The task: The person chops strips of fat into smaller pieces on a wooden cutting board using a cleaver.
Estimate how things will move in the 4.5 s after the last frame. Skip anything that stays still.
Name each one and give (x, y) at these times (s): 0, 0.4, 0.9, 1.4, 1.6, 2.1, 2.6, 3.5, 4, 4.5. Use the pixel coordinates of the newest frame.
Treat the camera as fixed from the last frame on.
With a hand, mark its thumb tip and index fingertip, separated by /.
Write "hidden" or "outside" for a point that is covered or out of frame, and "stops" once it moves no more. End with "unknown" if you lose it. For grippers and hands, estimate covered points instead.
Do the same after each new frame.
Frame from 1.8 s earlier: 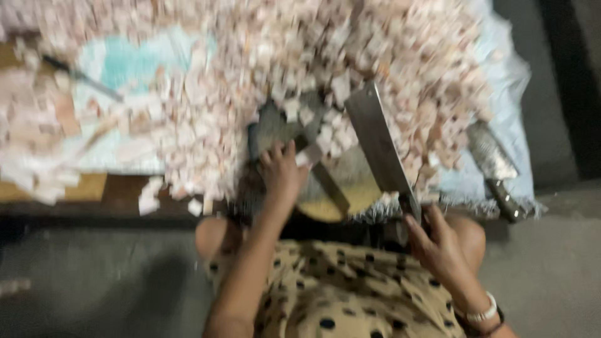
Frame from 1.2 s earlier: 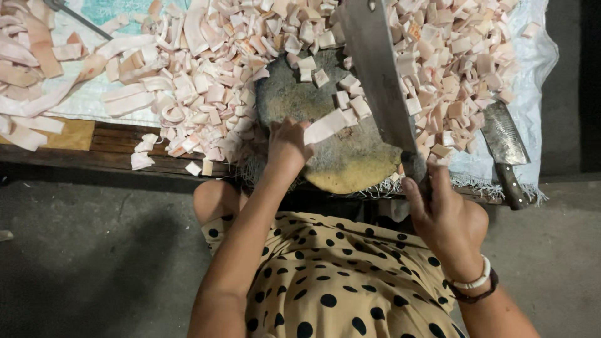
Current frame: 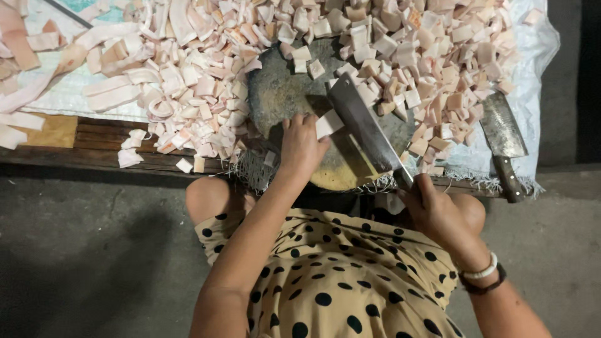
steel cleaver with dark handle: (368, 131) (368, 142) (390, 95) (362, 125) (370, 101) (349, 151) (357, 139) (346, 142) (375, 115) (381, 102)
short pale fat strip: (328, 124) (331, 126) (330, 125) (326, 128) (320, 130) (317, 136) (328, 150) hidden hidden hidden
long pale fat strip: (180, 19) (180, 19) (180, 19) (180, 19) (180, 19) (180, 19) (183, 12) (184, 6) (179, 24) (313, 102)
left hand: (325, 140)/(315, 121) (325, 143)/(316, 117) (330, 136)/(318, 113) (325, 142)/(315, 127) (322, 146)/(303, 129) (323, 148)/(311, 123) (331, 154)/(327, 144) (189, 31)/(173, 36) (178, 24)/(185, 32) (294, 132)/(307, 122)
right hand: (400, 196)/(415, 191) (391, 201)/(407, 196) (407, 186)/(429, 178) (393, 198)/(411, 193) (398, 197)/(414, 187) (388, 217)/(399, 202) (388, 199)/(397, 196) (384, 209)/(394, 197) (409, 173)/(419, 163) (401, 169)/(409, 167)

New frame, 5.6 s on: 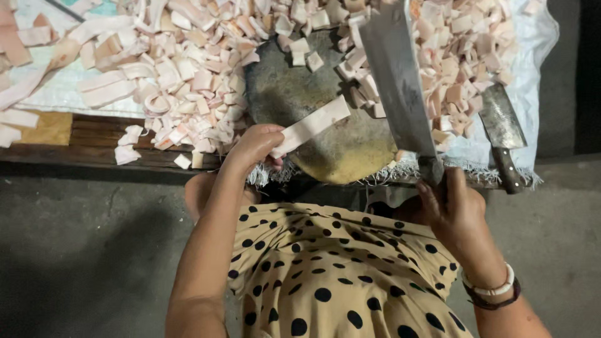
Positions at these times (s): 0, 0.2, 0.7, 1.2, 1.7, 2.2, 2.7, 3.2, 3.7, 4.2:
steel cleaver with dark handle: (402, 89) (373, 128) (378, 99) (395, 100) (355, 150) (355, 136) (366, 117) (389, 78) (369, 124) (357, 133)
long pale fat strip: (310, 127) (312, 127) (314, 132) (309, 139) (310, 142) (315, 144) (327, 127) (321, 113) (316, 120) (321, 117)
left hand: (283, 137)/(287, 144) (281, 142)/(289, 140) (286, 147)/(296, 147) (290, 147)/(300, 149) (295, 151)/(302, 149) (300, 150)/(309, 143) (311, 133)/(320, 128) (306, 121)/(303, 112) (307, 125)/(306, 116) (315, 122)/(304, 114)
right hand: (419, 189)/(439, 182) (400, 192)/(418, 188) (402, 197)/(418, 191) (412, 191)/(431, 184) (394, 213)/(412, 206) (384, 205)/(398, 197) (395, 183)/(408, 178) (408, 174)/(428, 166) (398, 189)/(412, 186) (391, 190)/(408, 180)

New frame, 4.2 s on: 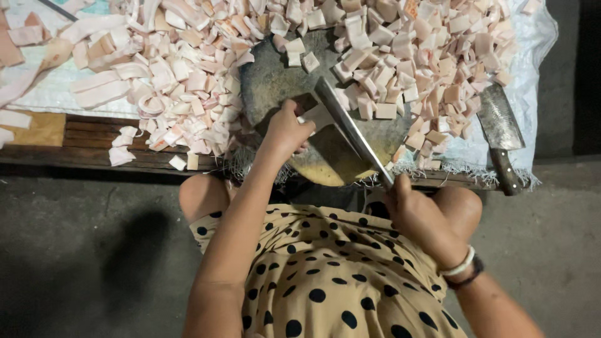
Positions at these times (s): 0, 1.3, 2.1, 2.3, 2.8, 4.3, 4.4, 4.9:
steel cleaver with dark handle: (353, 133) (372, 83) (379, 104) (399, 90) outside (371, 119) (367, 123) (359, 128)
long pale fat strip: (316, 118) (325, 116) (338, 106) (349, 87) hidden hidden hidden hidden
left hand: (311, 123)/(300, 115) (303, 124)/(296, 112) (339, 127)/(326, 95) (351, 107)/(341, 81) (439, 108)/(440, 105) (302, 126)/(299, 110) (308, 132)/(298, 113) (313, 132)/(308, 116)
right hand: (387, 191)/(403, 180) (395, 185)/(405, 179) (405, 193)/(421, 176) (419, 189)/(436, 178) (587, 172)/outside (399, 203)/(411, 196) (395, 203)/(408, 197) (387, 204)/(401, 199)

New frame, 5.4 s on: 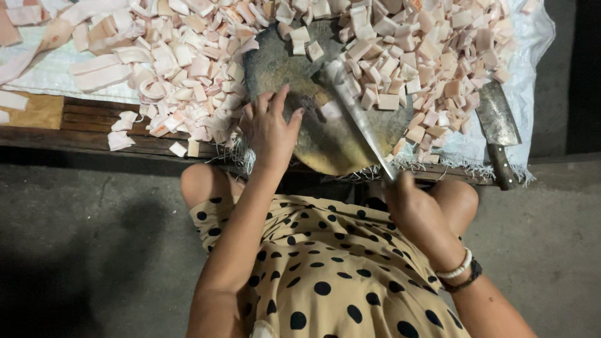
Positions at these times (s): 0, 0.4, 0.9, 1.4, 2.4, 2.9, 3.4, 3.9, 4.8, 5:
steel cleaver with dark handle: (359, 120) (349, 127) (362, 136) (368, 120) (343, 122) (370, 117) (351, 132) (346, 148) (392, 85) (372, 77)
small pinkish fat chunk: (330, 111) (321, 114) (325, 105) (329, 94) hidden hidden hidden hidden hidden hidden
small square fat piece: hidden hidden hidden hidden (247, 86) (301, 111) (327, 134) (326, 140) hidden hidden
left hand: (303, 112)/(287, 87) (318, 122)/(310, 103) (325, 123)/(319, 109) (330, 100)/(331, 104) (248, 93)/(244, 77) (297, 121)/(294, 107) (313, 136)/(309, 134) (293, 121)/(290, 119) (317, 99)/(323, 85) (204, 62)/(191, 35)
right hand: (388, 189)/(404, 181) (384, 194)/(398, 180) (390, 204)/(406, 198) (396, 187)/(407, 187) (373, 183)/(386, 179) (396, 200)/(406, 196) (384, 207)/(397, 196) (377, 217)/(394, 208) (406, 174)/(419, 177) (398, 167)/(409, 160)

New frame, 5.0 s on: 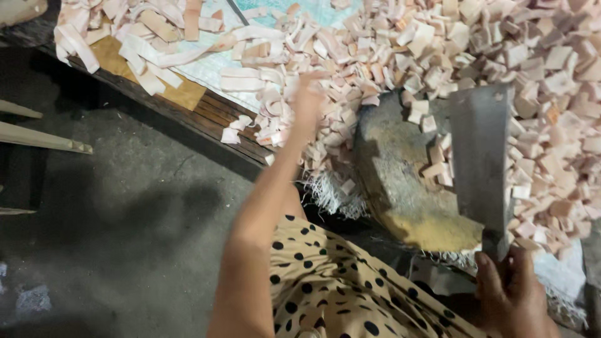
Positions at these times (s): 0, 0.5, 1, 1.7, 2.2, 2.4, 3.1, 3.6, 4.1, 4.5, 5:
steel cleaver with dark handle: (482, 164) (438, 179) (461, 175) (486, 199) (425, 188) (414, 186) (407, 186) (408, 193) (415, 198) (424, 195) (454, 181)
wide pale fat strip: (241, 80) (246, 82) (333, 97) (494, 184) (432, 178) (427, 178) (476, 227) (476, 227) (476, 227) (476, 227) (487, 211)
narrow pale fat strip: hidden hidden hidden hidden hidden hidden (367, 139) (384, 181) (384, 141) (348, 105) (344, 110)
left hand: (323, 96)/(323, 73) (244, 104)/(240, 76) (324, 105)/(319, 89) (417, 163)/(417, 156) (378, 173)/(369, 160) (372, 170)/(365, 159) (349, 130)/(343, 127) (387, 219)/(383, 179) (383, 148)/(376, 135) (352, 127)/(360, 104) (400, 180)/(395, 158)
right hand: (482, 260)/(495, 258) (455, 259)/(471, 247) (476, 251)/(486, 247) (487, 283)/(496, 285) (435, 266)/(445, 267) (423, 256)/(437, 257) (416, 252)/(434, 253) (415, 263)/(434, 260) (419, 271)/(440, 260) (436, 274)/(445, 272) (465, 251)/(478, 249)

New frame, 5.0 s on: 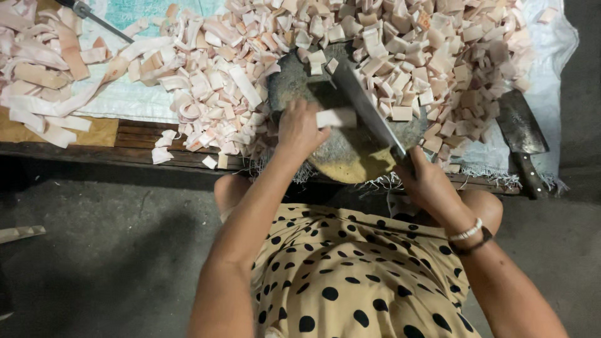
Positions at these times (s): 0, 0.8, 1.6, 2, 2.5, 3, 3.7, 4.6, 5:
steel cleaver with dark handle: (366, 111) (368, 127) (389, 85) (353, 122) (396, 85) (374, 114) (371, 128) (370, 95) (348, 135)
wide pale fat strip: (335, 118) (320, 112) (328, 105) (311, 110) hidden hidden hidden hidden hidden
narrow pale fat strip: (245, 85) (245, 85) (245, 85) (245, 85) (239, 86) (264, 74) (333, 118) (326, 119) (305, 96)
left hand: (326, 129)/(313, 111) (322, 131)/(315, 112) (334, 123)/(323, 101) (325, 121)/(310, 106) (259, 80)/(241, 80) (271, 100)/(260, 85) (321, 134)/(316, 117) (320, 132)/(313, 116) (321, 132)/(311, 115)
right hand: (397, 169)/(408, 163) (397, 189)/(411, 177) (409, 175)/(428, 163) (385, 187)/(398, 174) (415, 175)/(431, 166) (400, 173)/(413, 168) (403, 184)/(414, 177) (399, 187)/(416, 177) (385, 200)/(396, 183)

